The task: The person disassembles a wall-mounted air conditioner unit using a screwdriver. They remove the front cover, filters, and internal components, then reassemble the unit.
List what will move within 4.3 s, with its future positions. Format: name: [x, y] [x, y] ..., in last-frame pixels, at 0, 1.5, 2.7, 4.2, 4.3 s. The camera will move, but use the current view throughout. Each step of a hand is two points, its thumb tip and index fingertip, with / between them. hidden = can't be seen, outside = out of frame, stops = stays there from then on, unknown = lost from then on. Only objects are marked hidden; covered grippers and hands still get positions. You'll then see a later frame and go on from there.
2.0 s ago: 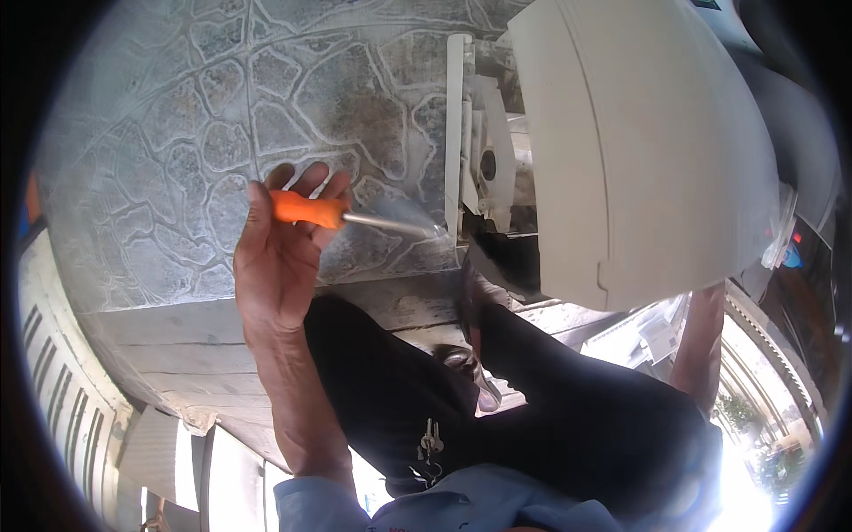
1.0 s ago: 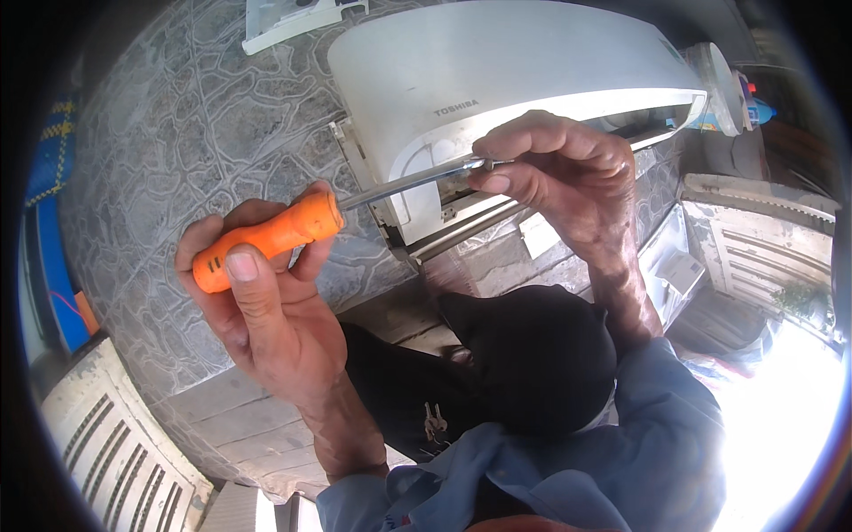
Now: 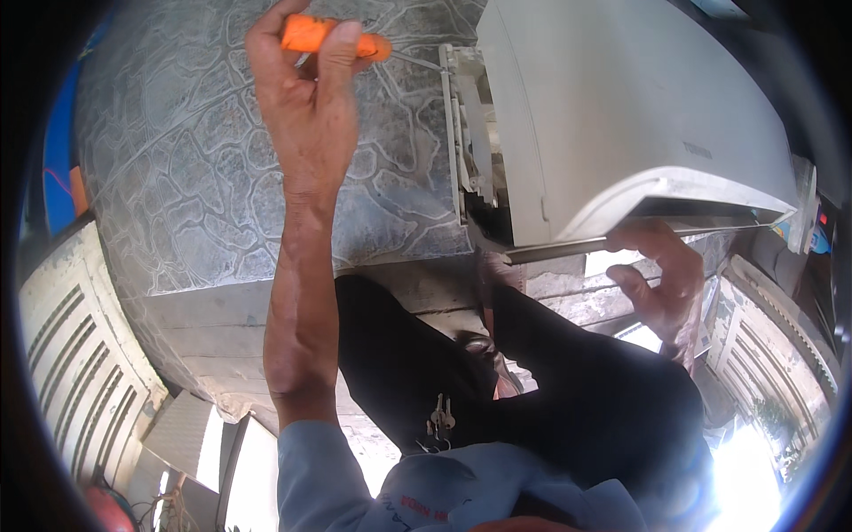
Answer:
orange-handled screwdriver: [366, 47] [481, 25] [469, 50] [454, 49] [444, 55]
left hand: [349, 23]/[311, 1] [491, 32]/[505, 8] [480, 67]/[476, 58] [500, 134]/[445, 83] [498, 134]/[443, 82]
right hand: [604, 272]/[614, 235] [668, 215]/[670, 183] [506, 64]/[487, 32] [487, 50]/[468, 34] [477, 50]/[454, 37]

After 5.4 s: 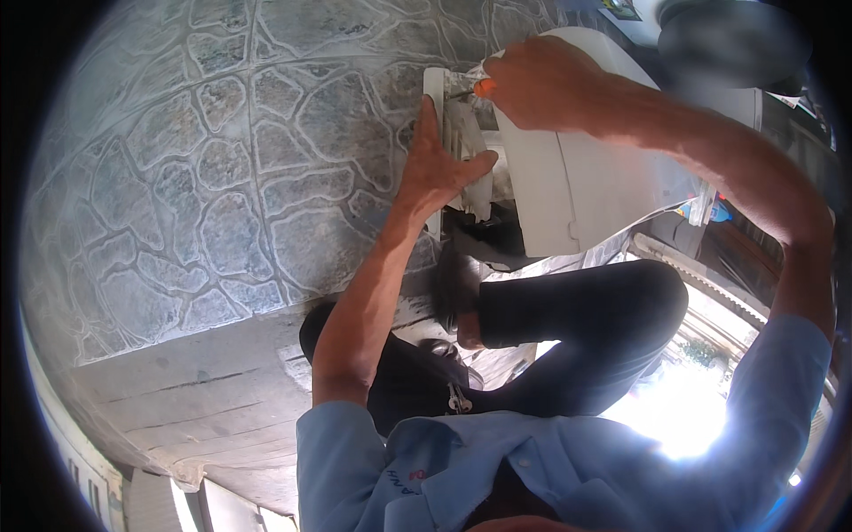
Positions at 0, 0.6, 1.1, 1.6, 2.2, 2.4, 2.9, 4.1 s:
orange-handled screwdriver: [481, 89] [488, 86] [492, 87] [711, 270] [588, 217] [590, 200] [599, 205] [571, 227]
dirty air conditioner base chassis: [473, 180] [473, 180] [473, 180] [473, 180] [576, 211] [573, 199] [569, 195] [556, 185]
left hand: [491, 159]/[424, 106] [480, 155]/[413, 105] [504, 155]/[441, 97] [502, 263]/[484, 210] [499, 240]/[475, 215] [495, 231]/[466, 206] [495, 215]/[448, 187] [463, 215]/[458, 169]
right hand: [503, 94]/[518, 88] [496, 95]/[497, 86] [524, 101]/[536, 95] [684, 268]/[683, 255] [589, 216]/[589, 202] [592, 206]/[590, 193] [599, 211]/[603, 198] [560, 222]/[562, 218]

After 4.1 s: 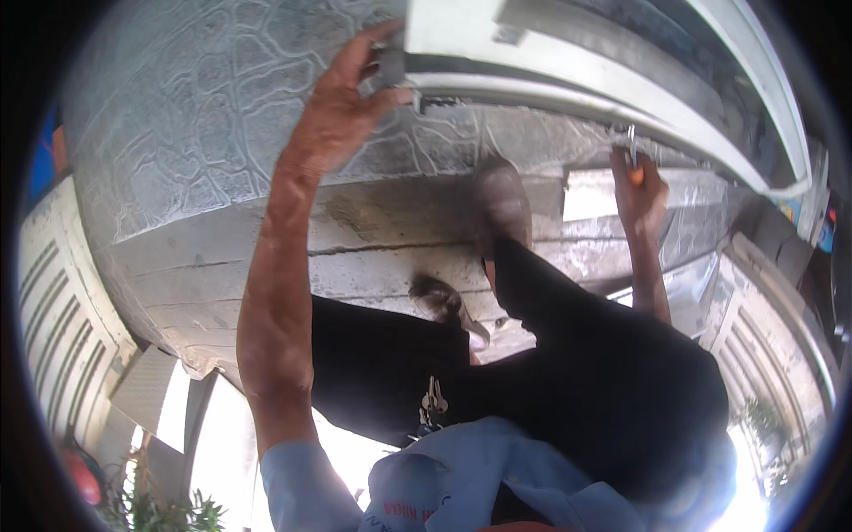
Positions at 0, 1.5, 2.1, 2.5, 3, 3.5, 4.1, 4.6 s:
orange-handled screwdriver: [635, 166] [631, 84] [629, 91] [618, 62] [671, 274] [690, 265] [694, 248] [694, 248]
white air conditioner front cover: [639, 47] hidden outside [700, 16] [625, 2] [625, 2] [625, 2] [610, 19]
dirty air conditioner base chassis: [586, 73] [562, 49] [563, 50] [563, 61] [612, 68] [631, 86] [649, 91] [633, 85]
left hand: [414, 89]/[403, 34] [432, 84]/[409, 8] [425, 81]/[399, 5] [418, 79]/[402, 19] [390, 74]/[385, 30] [362, 60]/[353, 24] [337, 69]/[333, 41] [307, 69]/[303, 35]
right hand: [617, 154]/[624, 154] [634, 117]/[644, 50] [626, 105]/[635, 49] [609, 84]/[612, 36] [645, 265]/[650, 260] [671, 250]/[675, 250] [731, 210]/[727, 195] [751, 201]/[745, 181]

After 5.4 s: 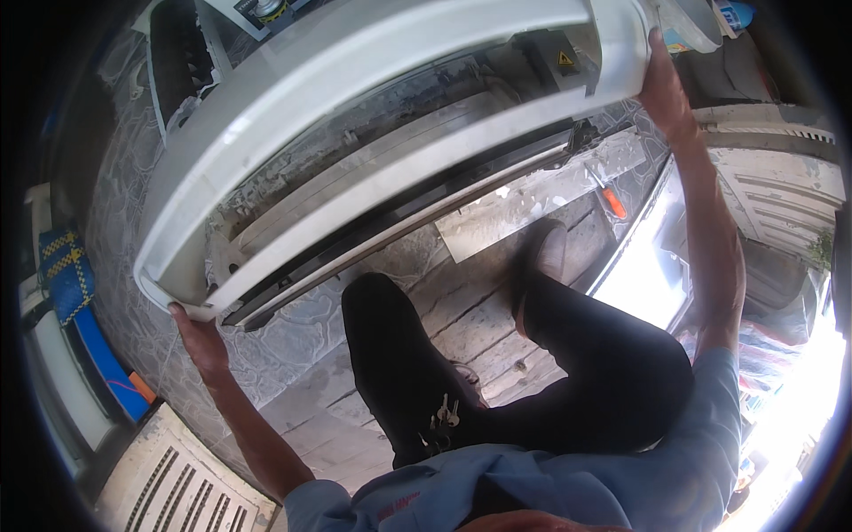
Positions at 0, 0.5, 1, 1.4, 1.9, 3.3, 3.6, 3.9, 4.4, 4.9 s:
white air conditioner front cover: [373, 86] [332, 66] [321, 53] [321, 65] [311, 65] [310, 91] [276, 156] [298, 137] [382, 136] [358, 114]
left hand: [165, 310]/[175, 287] [146, 211]/[120, 204] [267, 54]/[254, 34] [260, 38]/[243, 19] [238, 38]/[215, 20] [310, 108]/[273, 90] [399, 222]/[369, 200] [404, 209]/[374, 193] [401, 238]/[382, 222] [390, 239]/[368, 227]
right hand: [619, 64]/[618, 39] outside [561, 26]/[553, 11] [430, 95]/[430, 88] [418, 75]/[441, 56] [408, 83]/[395, 77] [399, 103]/[391, 87] [433, 130]/[409, 108] [649, 87]/[646, 68] [585, 142]/[607, 101]

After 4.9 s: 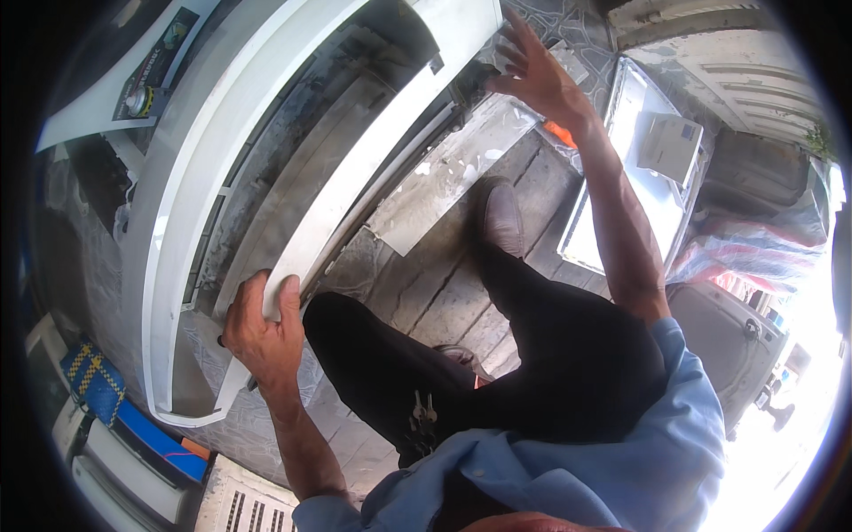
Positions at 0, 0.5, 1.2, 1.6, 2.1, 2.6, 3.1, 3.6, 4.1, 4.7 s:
white air conditioner front cover: [246, 153] [304, 171] [310, 225] [311, 229] [291, 253] [287, 262] [292, 254] [285, 225] [292, 233] [287, 271]
dirty air conditioner base chassis: [319, 173] [319, 173] [319, 173] [319, 173] [319, 173] [319, 173] [319, 173] [302, 275] [308, 274] [347, 198]
left hand: [292, 279]/[271, 274] [327, 294]/[309, 283] [225, 435]/[235, 420] [248, 400]/[217, 402] [214, 421]/[215, 398] [226, 417]/[226, 390] [242, 418]/[242, 388] [265, 354]/[262, 352] [273, 367]/[254, 366] [234, 414]/[225, 379]
right hand: [488, 78]/[506, 19] [521, 89]/[513, 52] [591, 59]/[524, 53] [554, 48]/[521, 35] [519, 42]/[507, 25] [508, 62]/[510, 27] [513, 59]/[513, 19] [515, 22]/outside [539, 6]/outside [516, 33]/outside

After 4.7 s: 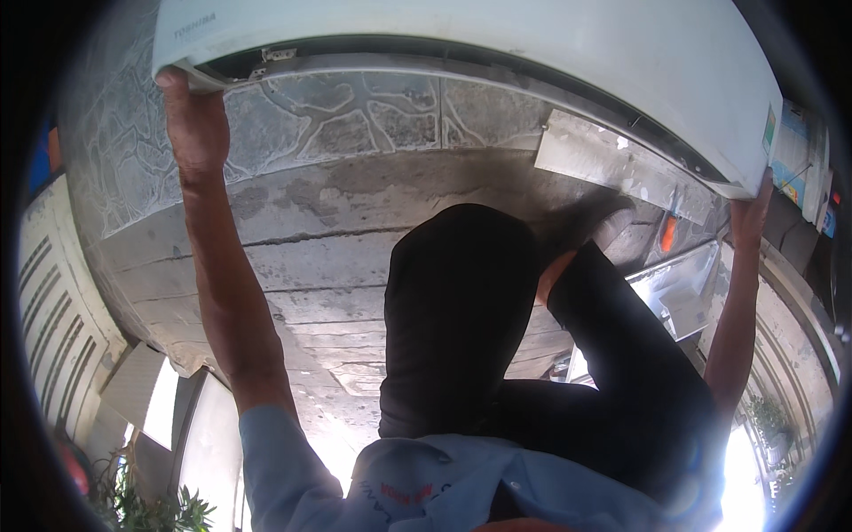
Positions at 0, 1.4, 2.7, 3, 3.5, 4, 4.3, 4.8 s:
white air conditioner front cover: [513, 33] outside outside outside outside [573, 15] [574, 15] [581, 20]
dirty air conditioner base chassis: [493, 69] [500, 42] [539, 43] [527, 46] [508, 70] [488, 97] [491, 97] [499, 120]
left hand: [150, 80]/[192, 37] [129, 16]/[165, 18] unknown
right hand: [733, 178]/[764, 163] [773, 157]/[747, 148] [682, 19]/[678, 19] [687, 25]/[684, 27] [674, 37]/[667, 36] [671, 41]/[657, 34] [676, 40]/[664, 36] [678, 42]/[659, 28]

